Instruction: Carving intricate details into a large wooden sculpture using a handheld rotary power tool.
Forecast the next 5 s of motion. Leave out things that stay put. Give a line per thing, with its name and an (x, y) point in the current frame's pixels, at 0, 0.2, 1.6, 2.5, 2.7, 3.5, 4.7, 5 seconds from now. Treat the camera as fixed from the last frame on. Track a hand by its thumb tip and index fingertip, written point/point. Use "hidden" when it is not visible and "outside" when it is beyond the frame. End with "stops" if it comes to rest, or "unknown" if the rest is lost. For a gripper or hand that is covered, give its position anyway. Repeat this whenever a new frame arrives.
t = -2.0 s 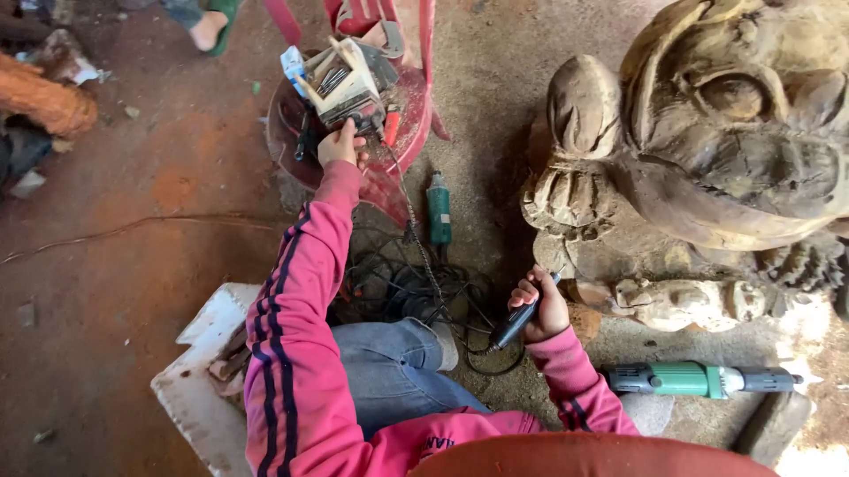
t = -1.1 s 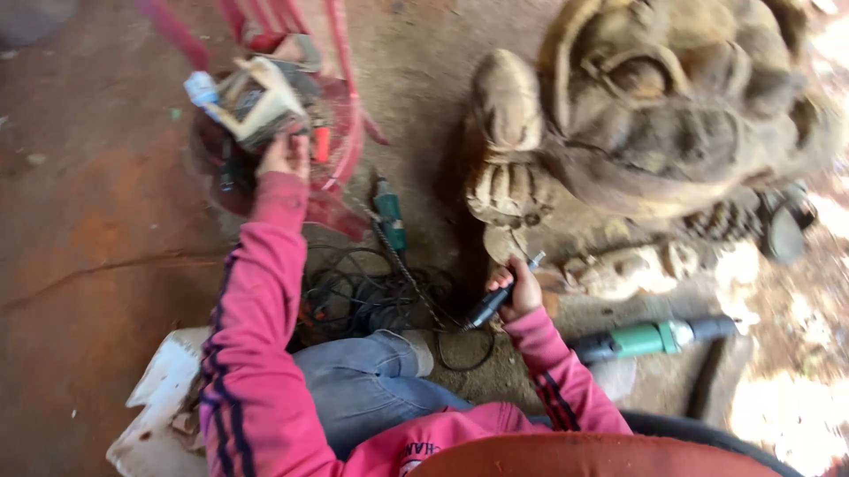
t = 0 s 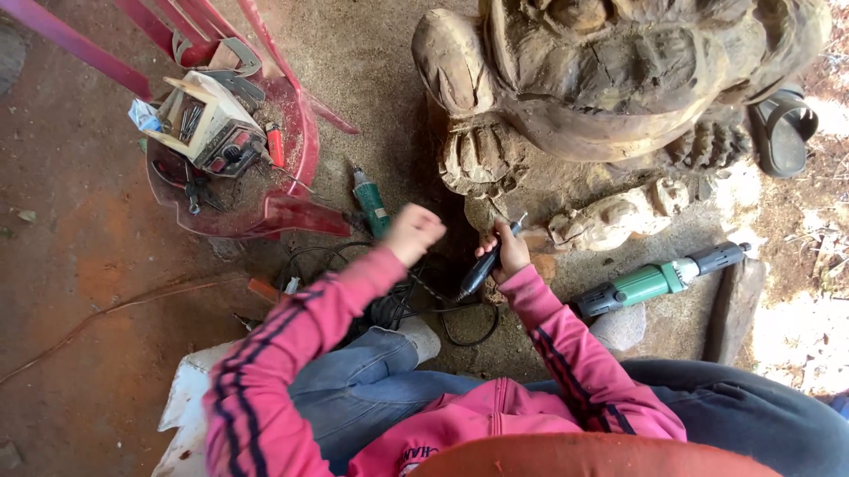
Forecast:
black handheld rotary carving tool: (484, 266) (485, 256) (487, 229) (487, 226) (487, 226) (485, 225) stops
left hand: (433, 217)/(429, 212) (488, 252)/(475, 231) (495, 236)/(483, 205) (492, 237)/(480, 209) (493, 236)/(480, 207) (488, 235)/(478, 209) (491, 233)/(479, 208) (487, 228)/(476, 204)
right hand: (498, 216)/(496, 227) (501, 205)/(493, 218) (506, 207)/(488, 207) stops

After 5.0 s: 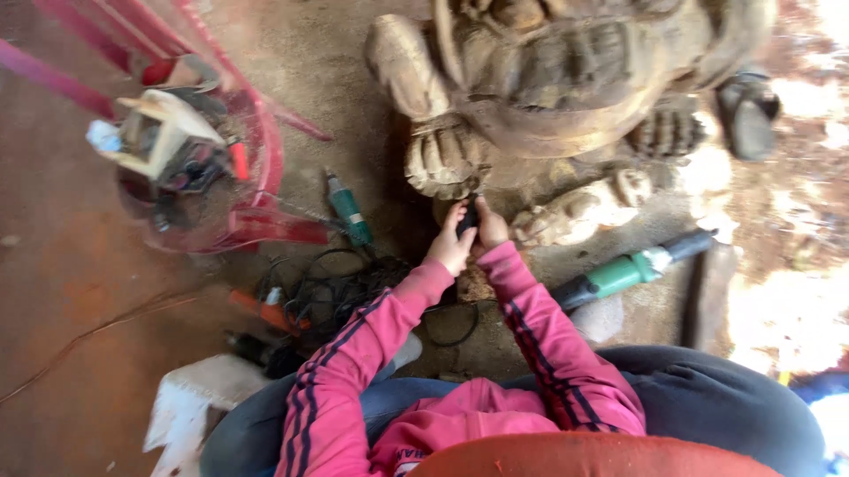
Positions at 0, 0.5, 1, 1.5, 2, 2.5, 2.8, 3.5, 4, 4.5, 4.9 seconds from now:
black handheld rotary carving tool: (468, 217) (456, 225) (475, 213) (475, 223) (464, 239) (460, 238) (459, 236) (455, 239) (451, 238) stops
left hand: (472, 225)/(461, 202) (462, 233)/(451, 218) (475, 227)/(470, 206) (474, 234)/(467, 214) (467, 247)/(461, 225) (463, 246)/(458, 224) (463, 244)/(456, 224) (461, 246)/(455, 222) (457, 244)/(452, 220) (452, 243)/(449, 219) (449, 243)/(446, 220)
right hand: (483, 200)/(471, 203) (461, 196)/(452, 207) (490, 183)/(483, 195) (489, 194)/(480, 204) (483, 210)/(476, 224) (478, 211)/(472, 225) (471, 210)/(466, 225) (469, 213)/(462, 227) (468, 210)/(458, 221) stops

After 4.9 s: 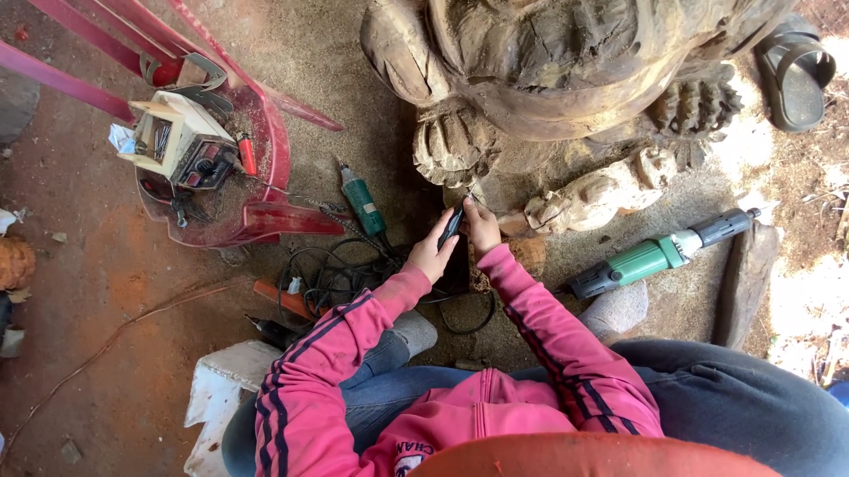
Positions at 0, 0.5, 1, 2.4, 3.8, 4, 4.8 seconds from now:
black handheld rotary carving tool: (452, 225) (455, 224) (453, 227) (452, 224) (451, 234) (459, 240) (480, 253)
left hand: (453, 233)/(449, 209) (461, 231)/(454, 208) (462, 234)/(454, 211) (456, 230)/(450, 208) (454, 244)/(450, 219) (457, 253)/(460, 227) (473, 266)/(484, 239)
right hand: (467, 198)/(458, 208) (472, 195)/(466, 212) (469, 196)/(462, 213) (469, 197)/(461, 212) (467, 205)/(462, 215) (479, 214)/(472, 223) (498, 227)/(489, 230)

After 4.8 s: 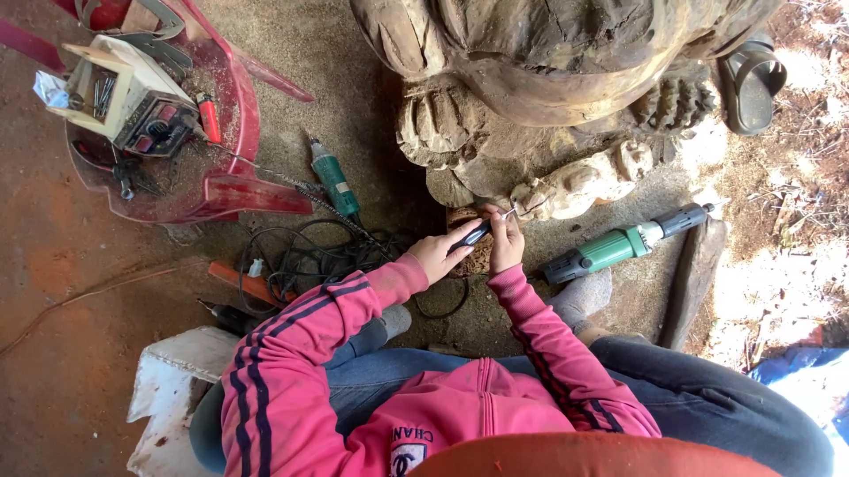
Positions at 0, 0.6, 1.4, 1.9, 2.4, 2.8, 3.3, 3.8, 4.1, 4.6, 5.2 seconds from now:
black handheld rotary carving tool: (472, 236) (469, 235) (470, 234) (476, 236) (478, 239) (481, 237) (480, 242) (480, 243) (482, 243) (488, 244) (495, 242)
left hand: (466, 248)/(477, 222) (467, 247)/(474, 219) (469, 247)/(476, 218) (473, 249)/(481, 221) (476, 251)/(484, 222) (478, 249)/(486, 221) (481, 254)/(485, 226) (481, 256)/(485, 228) (482, 256)/(487, 228) (487, 258)/(493, 231) (494, 257)/(500, 229)
right hand: (491, 210)/(480, 213) (489, 210)/(477, 207) (491, 207)/(477, 206) (496, 207)/(480, 207) (500, 205)/(483, 204) (501, 204)/(483, 202) (504, 210)/(484, 206) (501, 214)/(482, 209) (501, 215)/(482, 208) (508, 215)/(490, 206) (516, 213)/(500, 203)

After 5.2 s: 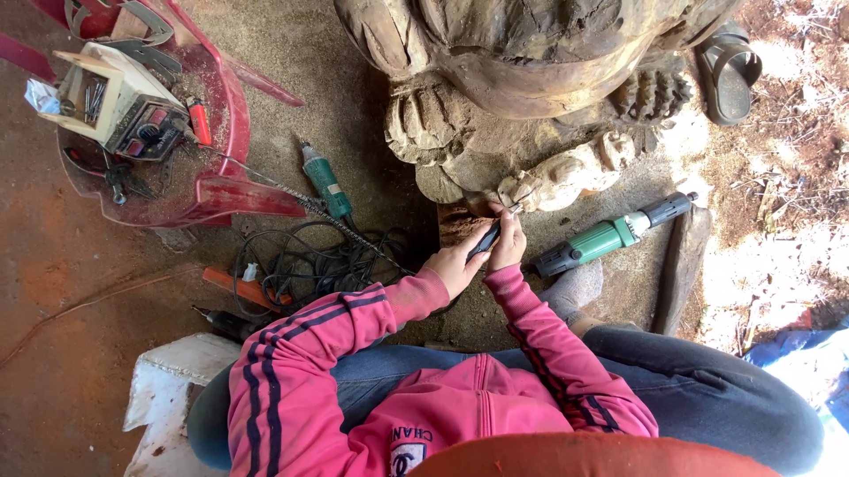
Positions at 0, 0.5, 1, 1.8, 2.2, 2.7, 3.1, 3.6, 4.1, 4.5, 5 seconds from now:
black handheld rotary carving tool: (484, 241) (484, 243) (481, 242) (478, 241) (479, 239) (474, 239) (473, 235) (475, 227) (477, 227) (474, 222) (475, 219)
left hand: (484, 255)/(489, 228) (483, 257)/(489, 229) (478, 256)/(487, 226) (475, 256)/(484, 225) (475, 255)/(485, 223) (472, 252)/(479, 223) (472, 249)/(477, 220) (474, 239)/(478, 210) stops
right hand: (504, 212)/(489, 203) (505, 215)/(492, 204) (507, 218)/(497, 205) (503, 217)/(493, 205) (505, 217)/(493, 205) (494, 213)/(476, 210) (497, 207)/(476, 207) (500, 202)/(483, 205) (499, 195)/(474, 205) stops

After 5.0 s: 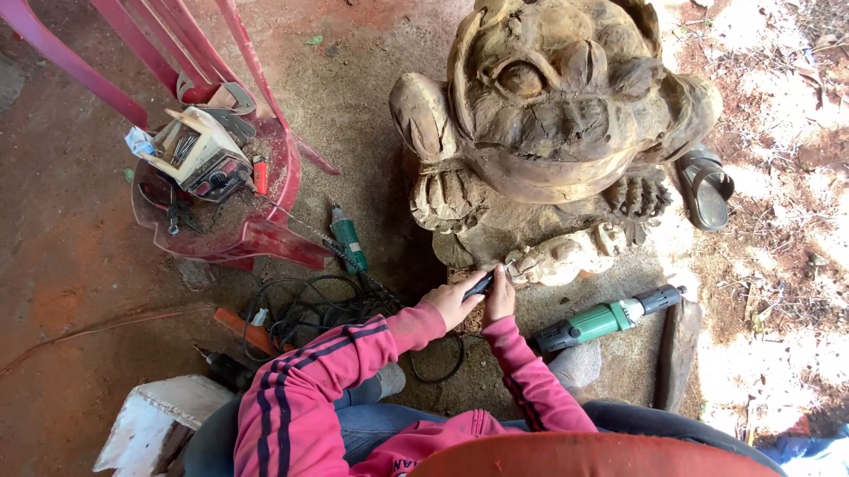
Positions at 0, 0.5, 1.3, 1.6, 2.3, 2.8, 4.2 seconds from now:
black handheld rotary carving tool: (479, 285) (473, 288) (480, 288) (486, 285) (483, 283) (483, 283) (500, 280)
left hand: (477, 296)/(484, 272) (474, 297)/(480, 271) (479, 294)/(490, 271) (482, 292)/(493, 270) (481, 290)/(490, 267) (482, 290)/(490, 267) (495, 289)/(507, 267)

